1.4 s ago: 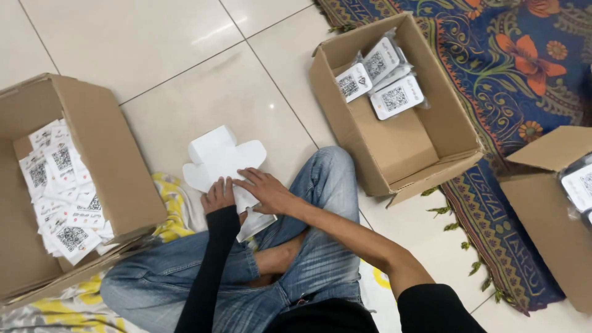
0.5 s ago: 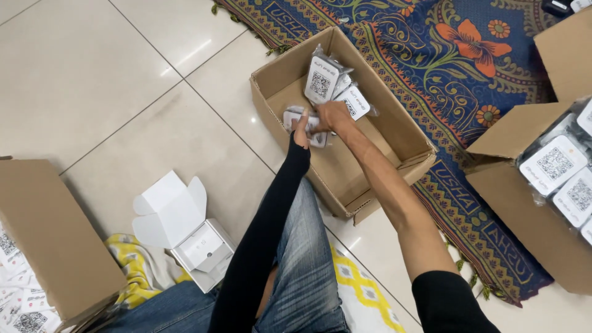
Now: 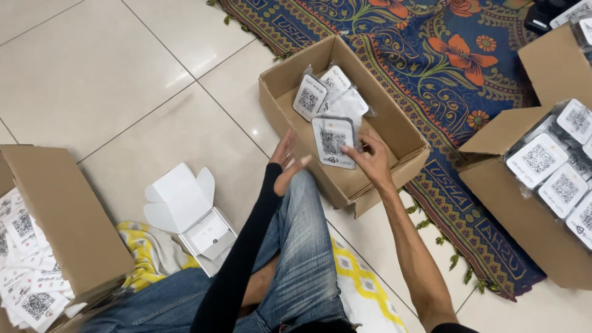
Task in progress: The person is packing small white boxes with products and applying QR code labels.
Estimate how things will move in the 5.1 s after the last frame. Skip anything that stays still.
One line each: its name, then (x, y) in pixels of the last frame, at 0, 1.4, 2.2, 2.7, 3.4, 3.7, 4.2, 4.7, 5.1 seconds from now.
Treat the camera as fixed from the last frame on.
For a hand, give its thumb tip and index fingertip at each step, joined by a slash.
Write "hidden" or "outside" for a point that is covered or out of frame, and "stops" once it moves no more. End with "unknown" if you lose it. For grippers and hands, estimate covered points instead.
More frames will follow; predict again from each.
plastic-wrapped QR code device: (335, 142) (238, 329) (211, 288) (198, 251) (192, 245) (190, 246) (171, 254) stops
QR code label: (39, 306) (39, 306) (39, 306) (39, 306) (39, 306) (39, 306) (39, 306) (49, 295) (37, 314)
left hand: (304, 158)/(284, 127) (235, 294)/(235, 291) (203, 278)/(216, 271) (211, 276)/(181, 245) (199, 274)/(186, 247) (199, 271)/(185, 248) (107, 279)/(92, 269) (45, 302)/outside outside
right hand: (344, 152)/(348, 145) (245, 283)/(235, 273) (233, 312)/(214, 263) (236, 261)/(205, 242) (226, 243)/(219, 238) (221, 246)/(214, 243) (148, 269)/(139, 255) (89, 310)/(94, 295) outside

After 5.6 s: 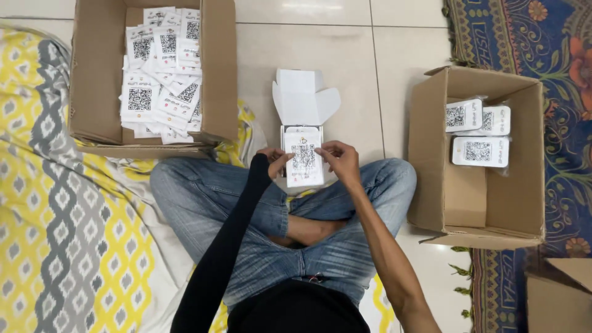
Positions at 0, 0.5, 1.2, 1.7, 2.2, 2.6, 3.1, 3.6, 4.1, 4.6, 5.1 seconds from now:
small white product box: (302, 125) (300, 137) (309, 153) (312, 155) (309, 158) (305, 151) (303, 145) (302, 147) (301, 138) (304, 134) outside
left hand: (291, 157)/(288, 160) (282, 135)/(267, 127) (301, 157)/(287, 123) (304, 183)/(288, 133) (292, 176)/(290, 136) (287, 172)/(291, 141) (274, 176)/(281, 146) (290, 176)/(283, 158) (296, 169)/(287, 120) (286, 173)/(289, 150) (301, 122)/(300, 99)
right hand: (318, 151)/(321, 149) (321, 127)/(335, 118) (319, 153)/(323, 128) (315, 180)/(327, 129) (318, 175)/(325, 130) (322, 168)/(315, 137) (330, 157)/(329, 137) (317, 175)/(325, 154) (312, 167)/(309, 122) (308, 170)/(307, 150) (309, 114)/(303, 74)

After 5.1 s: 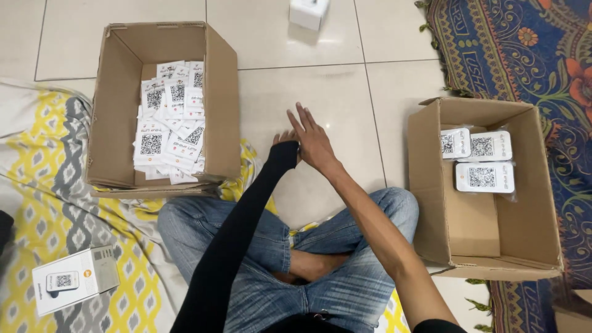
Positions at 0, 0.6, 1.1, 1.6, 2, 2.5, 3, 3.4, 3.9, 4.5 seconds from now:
small white product box: (74, 281) (74, 281) (74, 281) (97, 250) (250, 173) (295, 166) (300, 160) (301, 170) (299, 156) (296, 156)
left hand: (300, 151)/(297, 130) (160, 237)/(143, 218) (52, 286)/(24, 297) (121, 278)/(127, 265) (250, 202)/(235, 176) (300, 197)/(287, 162) (298, 196)/(309, 171) (304, 171)/(301, 161) (299, 180)/(302, 171) (300, 190)/(298, 169)
right hand: (303, 144)/(293, 109) (207, 197)/(194, 173) (144, 269)/(145, 245) (126, 261)/(126, 239) (280, 194)/(287, 170) (315, 178)/(319, 173) (328, 208)/(324, 197) (306, 209)/(302, 183) (308, 205)/(304, 184) (307, 206)/(304, 190)

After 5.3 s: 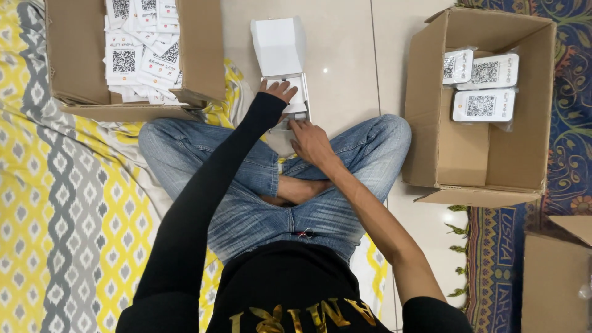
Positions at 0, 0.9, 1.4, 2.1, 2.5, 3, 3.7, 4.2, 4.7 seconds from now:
small white product box: (284, 88) (289, 87) (287, 80) (307, 89) (294, 93) stops
plastic-wrapped QR code device: (457, 68) (457, 68) (457, 68) (457, 68) (457, 68) (491, 118) (305, 190) (287, 200) (273, 165)
left hand: (284, 114)/(294, 88) (290, 119)/(294, 96) (282, 110)/(284, 70) (297, 112)/(303, 66) (478, 94)/(480, 64) (489, 103)/(485, 59) (288, 181)/(288, 162) (296, 190)/(297, 174) (274, 148)/(284, 146)
right hand: (293, 142)/(292, 122) (292, 143)/(292, 121) (303, 112)/(294, 69) (345, 96)/(355, 59) (448, 56)/(459, 32) (467, 122)/(470, 123) (305, 181)/(303, 185) (304, 168)/(300, 158) (282, 178)/(297, 139)

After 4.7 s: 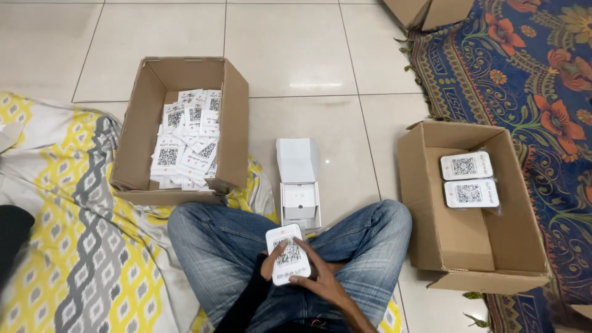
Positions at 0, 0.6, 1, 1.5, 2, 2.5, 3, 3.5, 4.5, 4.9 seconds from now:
small white product box: (299, 191) (299, 191) (299, 191) (299, 191) (299, 177) (306, 203) (303, 205) (299, 203) (295, 192) (297, 195)
plastic-wrapped QR code device: (288, 254) (298, 204) (296, 208) (298, 199) (302, 206) (302, 206) hidden hidden hidden hidden
left hand: (284, 244)/(293, 243) (285, 223)/(285, 199) (282, 218)/(285, 201) (291, 213)/(287, 191) (290, 154)/(282, 150) (287, 204)/(283, 178) (293, 215)/(287, 184) (271, 211)/(291, 191) (284, 219)/(282, 185) (282, 232)/(282, 201)
right hand: (295, 269)/(306, 233) (318, 229)/(306, 198) (318, 220)/(307, 201) (309, 207)/(308, 191) (308, 149)/(322, 136) (320, 200)/(315, 179) (307, 219)/(310, 186) (330, 204)/(308, 184) (311, 216)/(306, 191) (308, 223)/(306, 205)

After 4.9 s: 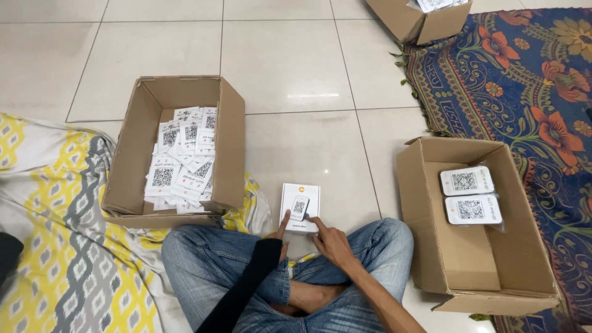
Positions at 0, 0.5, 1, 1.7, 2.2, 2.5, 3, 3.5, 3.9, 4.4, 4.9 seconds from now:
small white product box: (300, 208) (314, 122) hidden hidden hidden hidden hidden hidden hidden hidden hidden
small white product box: hidden (59, 310) (59, 310) (59, 310) (118, 281) (250, 227) (299, 221) (305, 207) (314, 221) (316, 205) (301, 206)
left hand: (285, 245)/(285, 213) (297, 196)/(287, 165) (259, 247)/(256, 227) (45, 329)/outside (133, 312)/(122, 293) (250, 252)/(233, 230) (305, 259)/(298, 223) (304, 237)/(309, 221) (311, 227)/(309, 220) (306, 205)/(311, 196) (301, 233)/(305, 218)
right hand: (311, 236)/(309, 218) (303, 192)/(312, 159) (259, 233)/(251, 206) (135, 312)/(145, 279) (162, 290)/(164, 265) (282, 242)/(285, 216) (320, 225)/(322, 217) (331, 262)/(329, 249) (313, 252)/(312, 230) (312, 259)/(306, 235) (318, 260)/(311, 238)

